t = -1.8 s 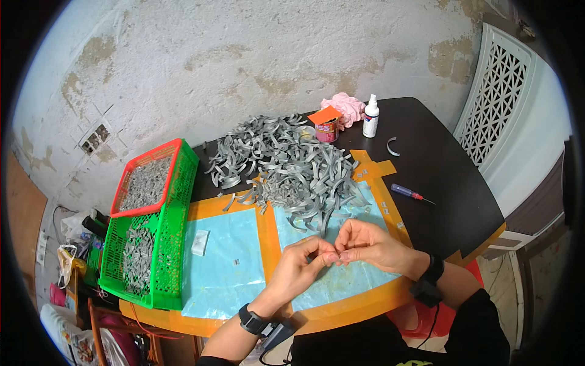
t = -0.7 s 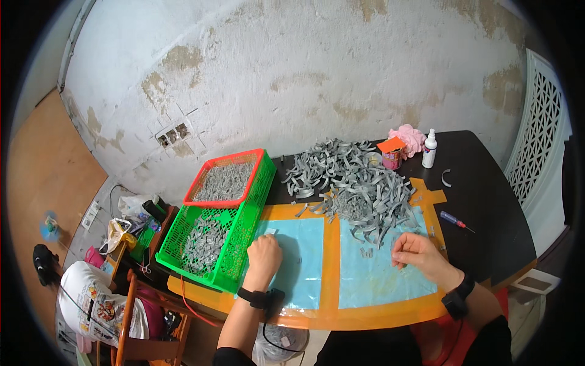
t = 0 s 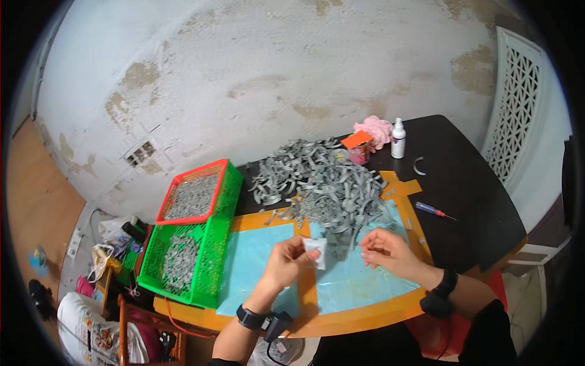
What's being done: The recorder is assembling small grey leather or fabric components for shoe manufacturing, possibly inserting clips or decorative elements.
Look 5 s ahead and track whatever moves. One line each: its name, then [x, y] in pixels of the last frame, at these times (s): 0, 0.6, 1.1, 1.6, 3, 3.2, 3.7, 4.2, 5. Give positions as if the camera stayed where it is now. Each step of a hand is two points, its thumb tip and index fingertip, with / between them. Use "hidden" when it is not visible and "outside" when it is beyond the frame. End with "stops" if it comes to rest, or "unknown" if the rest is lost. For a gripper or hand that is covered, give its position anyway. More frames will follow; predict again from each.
small white sachet: [315, 252] [360, 274] [358, 280] [341, 258] hidden hidden hidden hidden [335, 269]
left hand: [319, 251]/[320, 248] [360, 261]/[363, 267] [359, 258]/[361, 269] [336, 243]/[343, 248] [367, 322]/[367, 313] [358, 317]/[358, 312] [353, 308]/[351, 307] [354, 306]/[351, 305] [326, 267]/[319, 264]
right hand: [366, 256]/[365, 248] [365, 260]/[366, 257] [363, 266]/[367, 263] [359, 279]/[362, 274] [395, 312]/[395, 315] [391, 312]/[396, 316] [392, 311]/[400, 315] [391, 310]/[397, 314] [382, 269]/[377, 265]

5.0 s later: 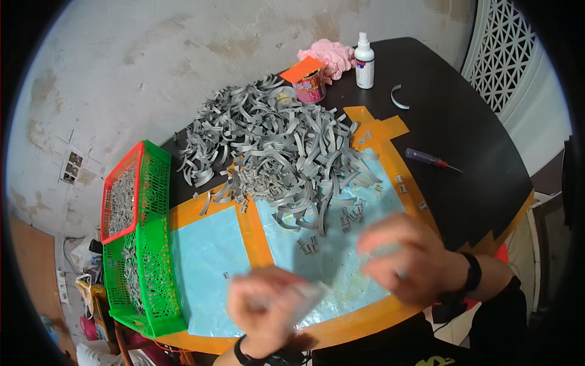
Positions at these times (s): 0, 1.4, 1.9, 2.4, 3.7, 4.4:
small white sachet: [302, 300] [223, 197] stops
small grey clip piece: hidden hidden hidden [324, 236] [327, 256] [340, 273]
left hand: [287, 295]/[275, 291] [306, 233]/[304, 223] [318, 230]/[316, 219] [322, 236]/[325, 228] [326, 260]/[320, 257] [343, 277]/[337, 268]
right hand: [376, 274]/[368, 273] [355, 195]/[350, 183] [355, 195]/[349, 178] [348, 250]/[336, 232] [354, 254]/[351, 248] [354, 271]/[348, 264]

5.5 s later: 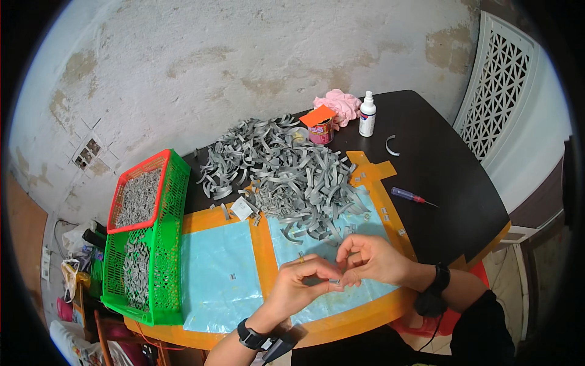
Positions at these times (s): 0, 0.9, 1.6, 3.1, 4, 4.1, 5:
small grey clip piece: [335, 282] [336, 274] [339, 275] [337, 275] [337, 268] [337, 269] [337, 273]
left hand: [340, 288]/[339, 277] [330, 276]/[332, 267] [332, 277]/[335, 268] [334, 275]/[334, 271] [333, 275]/[331, 257] [334, 275]/[333, 258] [334, 278]/[335, 269]
right hand: [344, 280]/[343, 264] [357, 276]/[344, 280] [356, 276]/[346, 278] [345, 276]/[344, 278] [347, 271]/[347, 257] [346, 272]/[346, 258] [349, 269]/[344, 268]

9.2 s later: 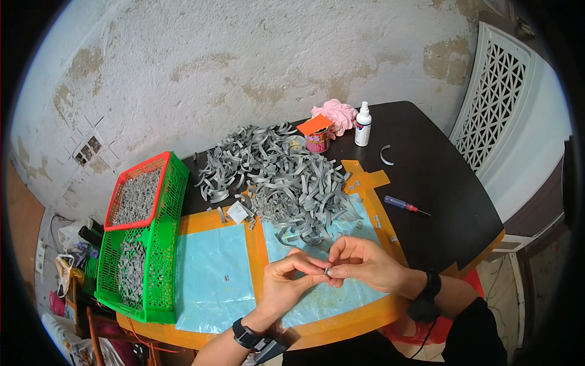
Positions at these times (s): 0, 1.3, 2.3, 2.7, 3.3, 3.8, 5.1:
small grey clip piece: [326, 272] [328, 277] [327, 279] [330, 277] [330, 278] [330, 281] [334, 282]
left hand: [327, 277]/[321, 274] [330, 283]/[319, 277] [334, 283]/[321, 276] [335, 286]/[332, 268] [331, 285]/[332, 273] [331, 285]/[331, 276] [334, 287]/[334, 277]
right hand: [336, 270]/[333, 263] [338, 276]/[344, 268] [337, 278]/[340, 266] [341, 276]/[347, 265] [341, 279]/[338, 260] [340, 279]/[335, 263] [342, 280]/[343, 267]

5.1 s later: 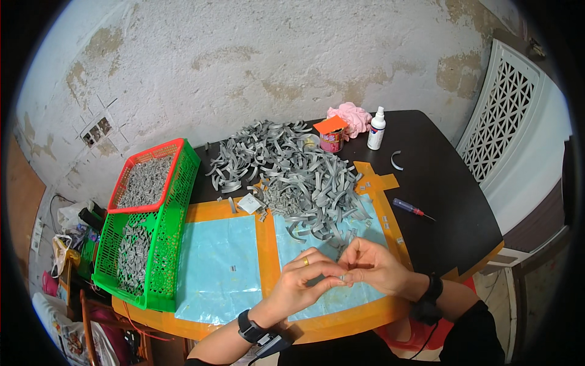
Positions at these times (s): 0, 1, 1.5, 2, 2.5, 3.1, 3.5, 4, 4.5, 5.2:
small grey clip piece: [343, 277] [340, 270] [340, 271] [336, 270] [339, 264] [344, 269] [343, 269] [343, 272] stops
left hand: [342, 282]/[344, 272] [342, 277]/[344, 266] [340, 277]/[341, 265] [339, 277]/[339, 265] [342, 272]/[340, 260] [341, 274]/[342, 265] [341, 274]/[342, 265] [343, 278]/[342, 268] [337, 278]/[336, 271] [339, 279]/[336, 274]

